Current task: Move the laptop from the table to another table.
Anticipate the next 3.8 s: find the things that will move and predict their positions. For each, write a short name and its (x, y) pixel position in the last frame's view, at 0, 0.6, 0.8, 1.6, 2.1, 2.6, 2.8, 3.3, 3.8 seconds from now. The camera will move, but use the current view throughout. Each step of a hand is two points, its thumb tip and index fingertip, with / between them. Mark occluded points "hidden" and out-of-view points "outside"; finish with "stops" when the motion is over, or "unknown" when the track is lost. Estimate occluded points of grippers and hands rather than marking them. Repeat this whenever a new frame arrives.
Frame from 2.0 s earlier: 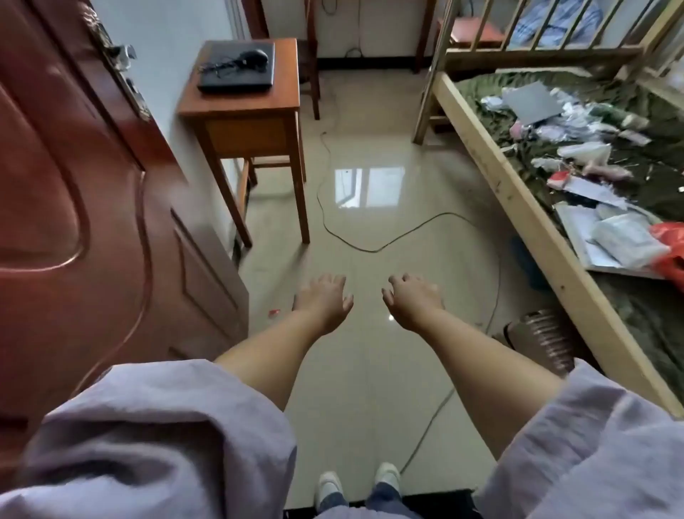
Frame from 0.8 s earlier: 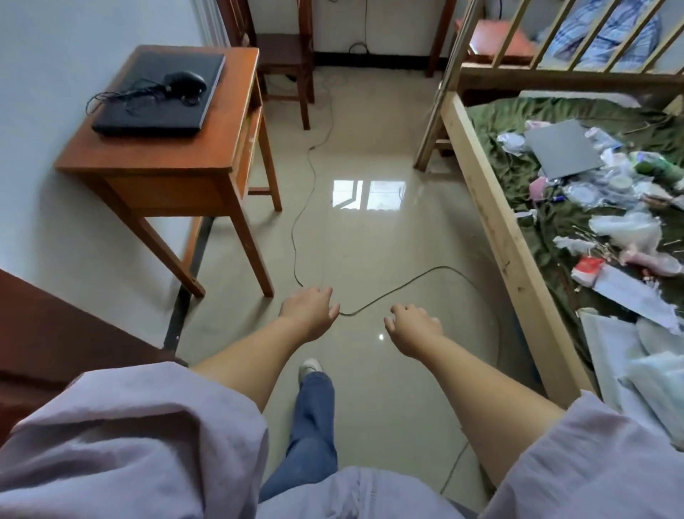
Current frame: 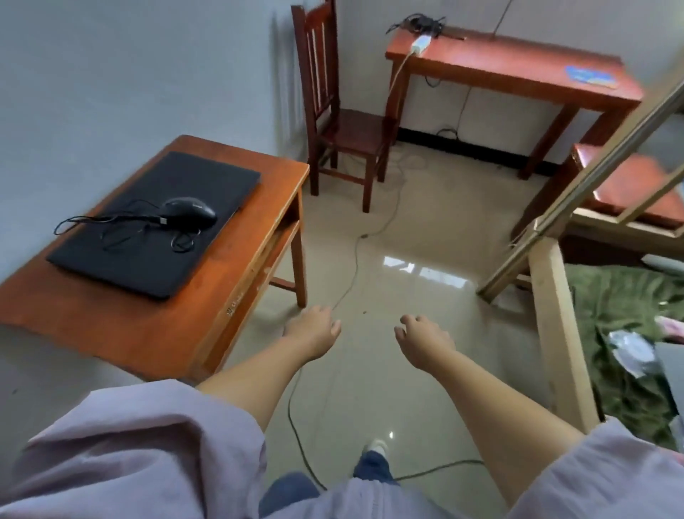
black Dell laptop: (157, 223) (157, 223) (157, 223) (183, 215) (183, 224) (212, 205) (251, 186) (398, 171) (471, 158)
black wired mouse: (188, 212) (188, 212) (188, 212) (188, 212) (188, 212) (220, 205) (256, 189) (398, 177) (469, 165)
left hand: (336, 319)/(326, 318) (257, 193)/(247, 197) (206, 178)/(196, 181) (109, 263)/(87, 274) (87, 272)/(107, 298) (112, 225)/(127, 257) (160, 186)/(168, 218) (335, 144)/(325, 167) (422, 124)/(410, 143)
right hand: (401, 324)/(404, 323) (293, 190)/(294, 191) (250, 167)/(254, 171) (203, 168)/(200, 161) (203, 164)/(223, 174) (246, 149)/(262, 170) (298, 140)/(308, 164) (458, 150)/(459, 174) (537, 150)/(536, 173)

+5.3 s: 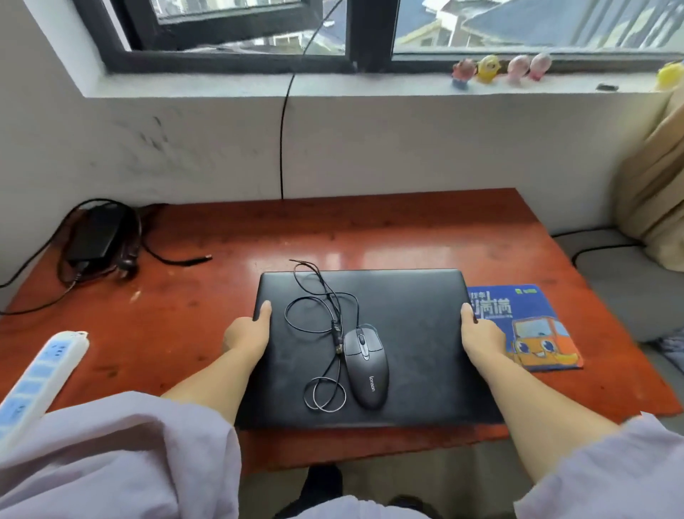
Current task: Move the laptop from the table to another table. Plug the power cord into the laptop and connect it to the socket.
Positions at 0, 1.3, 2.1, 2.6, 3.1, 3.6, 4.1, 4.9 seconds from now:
black Dell laptop: (367, 346) (344, 306) (379, 296) (396, 310) (394, 311) (399, 301) (394, 301) (395, 309)
black wired mouse: (366, 366) (344, 277) (344, 277) (344, 277) (344, 277) (344, 277) (344, 277) hidden
black power cord with adapter: (99, 238) (99, 238) (96, 232) (98, 225) (97, 223) (96, 222) (96, 221) (98, 229)
left hand: (265, 303)/(257, 335) (262, 256)/(246, 274) (194, 269)/(196, 256) (226, 242)/(229, 241) (237, 239)/(240, 238) (239, 225)/(243, 224) (245, 223)/(247, 224) (249, 243)/(247, 242)
right hand: (466, 304)/(471, 331) (421, 247)/(429, 263) (260, 235)/(254, 230) (257, 221)/(275, 237) (255, 219)/(267, 233) (262, 204)/(273, 222) (260, 202)/(270, 217) (269, 230)/(270, 231)

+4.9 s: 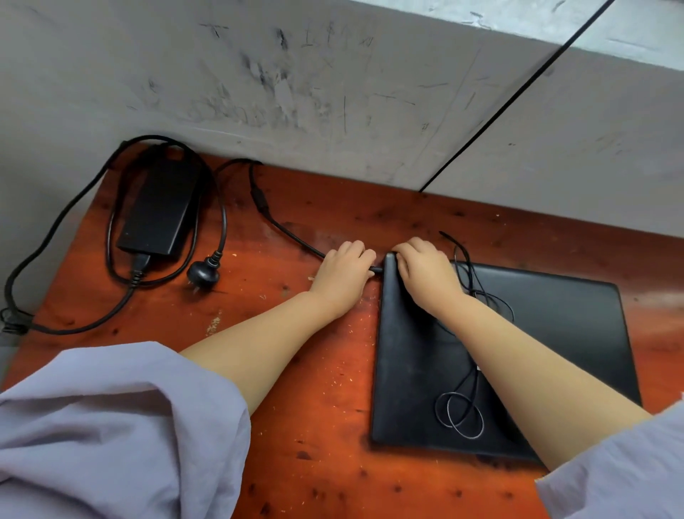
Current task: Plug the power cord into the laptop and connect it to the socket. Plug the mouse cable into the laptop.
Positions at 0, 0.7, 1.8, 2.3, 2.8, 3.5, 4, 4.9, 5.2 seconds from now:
black wired mouse: (523, 395) (523, 395) (523, 395) (523, 395) (523, 395) (523, 395) (523, 395) (655, 399) outside
black power cord with adapter: (162, 207) (136, 223) (91, 276) (105, 266) (126, 249) (386, 268) stops
left hand: (370, 269)/(365, 261) (198, 381)/(209, 357) (136, 428)/(91, 411) (132, 427)/(88, 410) (133, 425)/(90, 407) (136, 446)/(92, 418) (342, 384)/(346, 352) (510, 363)/(515, 346) outside
right hand: (403, 255)/(398, 250) (249, 311)/(250, 295) (100, 400)/(88, 402) (100, 409)/(98, 401) (124, 407)/(110, 397) (149, 406)/(129, 376) (426, 374)/(411, 350) (645, 415)/(670, 403) outside

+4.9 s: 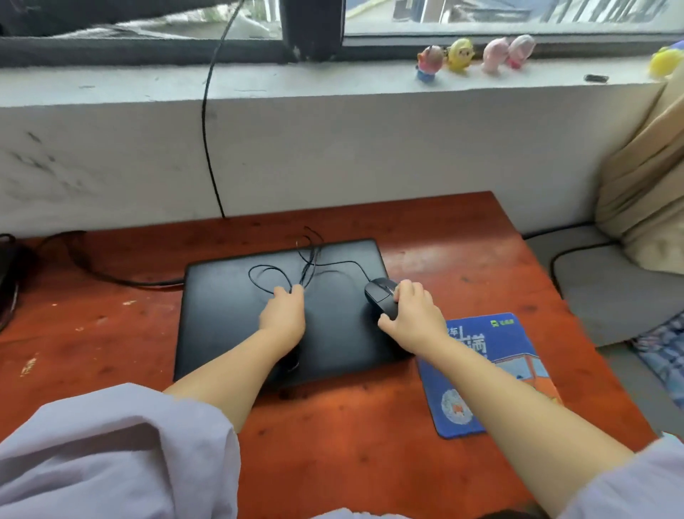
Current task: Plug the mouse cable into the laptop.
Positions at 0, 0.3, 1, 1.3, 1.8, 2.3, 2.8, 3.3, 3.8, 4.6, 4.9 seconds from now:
black Dell laptop: (286, 316) (286, 316) (286, 316) (286, 316) (298, 313) (289, 317) (301, 306) (305, 300) (309, 298) stops
black wired mouse: (385, 300) (480, 308) (523, 348) (520, 344) (513, 339) (508, 337) (511, 330) stops
left hand: (288, 313)/(294, 300) (393, 260)/(409, 256) (454, 239)/(464, 253) (446, 231)/(453, 238) (379, 235)/(378, 234) (373, 247)/(361, 252) (374, 222)/(366, 232) (373, 214)/(368, 224) stops
right hand: (384, 314)/(399, 300) (463, 323)/(483, 313) (487, 239)/(484, 224) (478, 242)/(477, 245) (464, 252)/(459, 247) (435, 247)/(424, 243) (409, 244)/(406, 248) (396, 236)/(404, 250) (391, 227)/(394, 247) (389, 229)/(399, 243) (394, 240)/(396, 236)

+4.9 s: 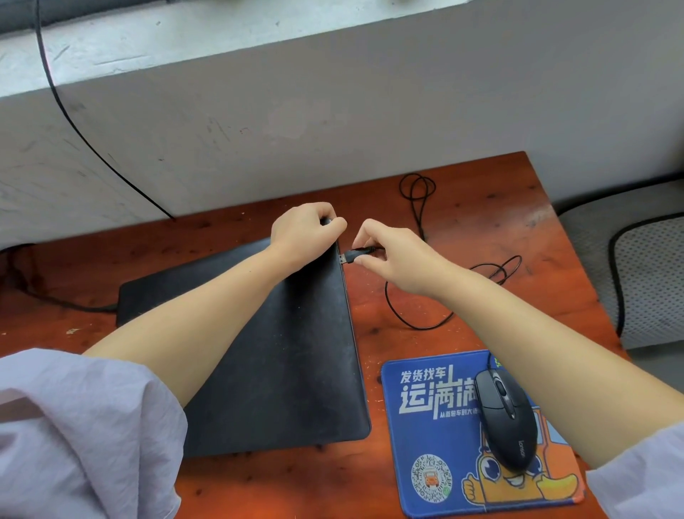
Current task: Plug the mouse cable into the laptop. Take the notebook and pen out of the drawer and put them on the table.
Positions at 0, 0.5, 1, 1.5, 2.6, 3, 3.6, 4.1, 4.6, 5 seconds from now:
black Dell laptop: (242, 345) (239, 344) (239, 347) (248, 343) (313, 237) stops
left hand: (336, 219)/(331, 232) (337, 218)/(330, 233) (346, 240)/(342, 248) (343, 250)/(326, 238) outside outside outside outside outside outside
right hand: (357, 259)/(360, 253) (349, 257)/(353, 251) (358, 271)/(357, 261) (361, 273)/(357, 257) outside outside outside outside outside outside

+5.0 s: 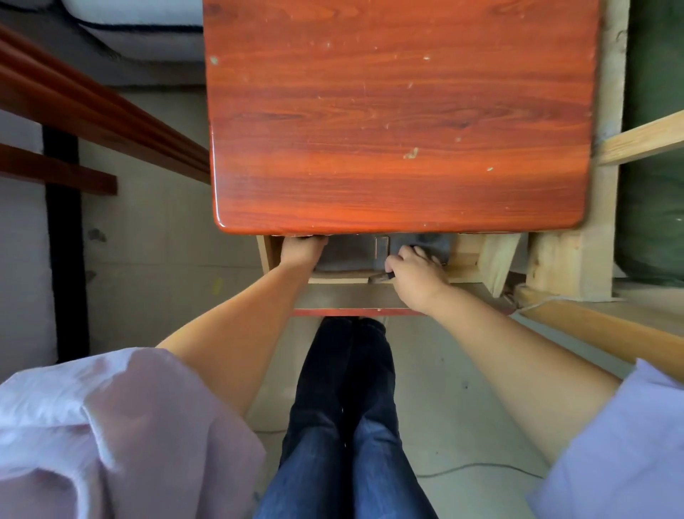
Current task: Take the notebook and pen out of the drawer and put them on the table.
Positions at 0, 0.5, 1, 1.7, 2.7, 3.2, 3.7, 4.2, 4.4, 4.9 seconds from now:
gray ring-bound notebook: (374, 253) (406, 273) (362, 380) (392, 357) (388, 343) (199, 360) hidden outside outside outside
black pen: (383, 277) (478, 259) (511, 277) hidden (499, 238) (649, 13) outside outside outside outside
left hand: (325, 236)/(324, 230) (372, 261)/(373, 261) (337, 372)/(330, 360) (369, 363)/(359, 353) (375, 331)/(354, 318) (49, 407)/(112, 346) unknown
right hand: (402, 275)/(390, 268) (475, 267)/(483, 258) (504, 287)/(498, 301) (457, 318)/(442, 311) (516, 225)/(487, 215) outside/(613, 15) unknown

